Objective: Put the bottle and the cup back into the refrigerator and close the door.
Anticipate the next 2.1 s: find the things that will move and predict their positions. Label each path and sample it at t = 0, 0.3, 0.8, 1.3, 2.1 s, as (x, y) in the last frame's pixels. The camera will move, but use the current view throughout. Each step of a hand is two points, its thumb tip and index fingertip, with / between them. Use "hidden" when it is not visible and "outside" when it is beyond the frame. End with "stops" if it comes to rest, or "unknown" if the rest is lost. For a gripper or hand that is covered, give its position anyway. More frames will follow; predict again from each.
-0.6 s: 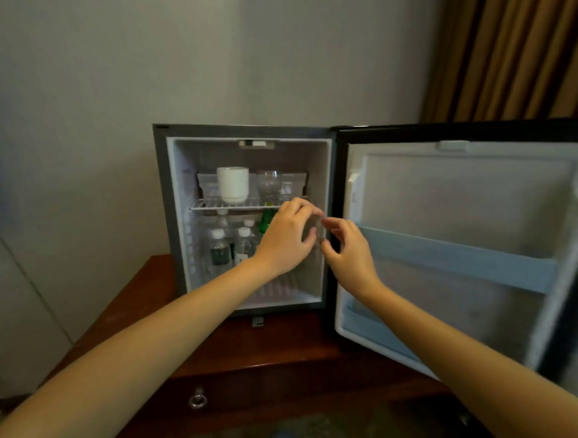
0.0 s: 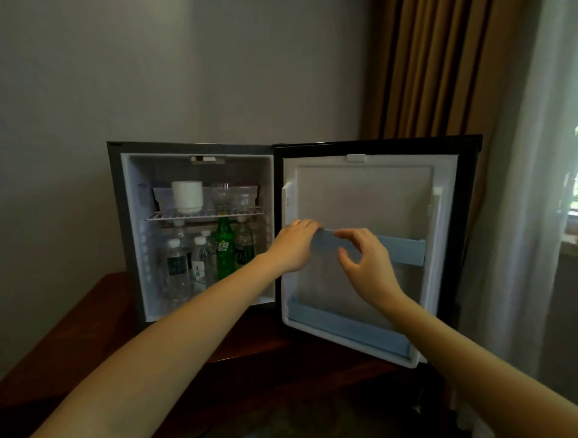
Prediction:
gray mini fridge door: (372, 250) (366, 263) (326, 274) (272, 307) (191, 249)
left hand: (305, 246)/(320, 226) (292, 247)/(307, 227) (264, 237)/(269, 225) (223, 242)/(231, 241) (83, 212)/(86, 206)
right hand: (338, 247)/(335, 233) (339, 253)/(335, 239) (241, 283)/(224, 261) (222, 246)/(206, 233) (125, 155)/(130, 131)

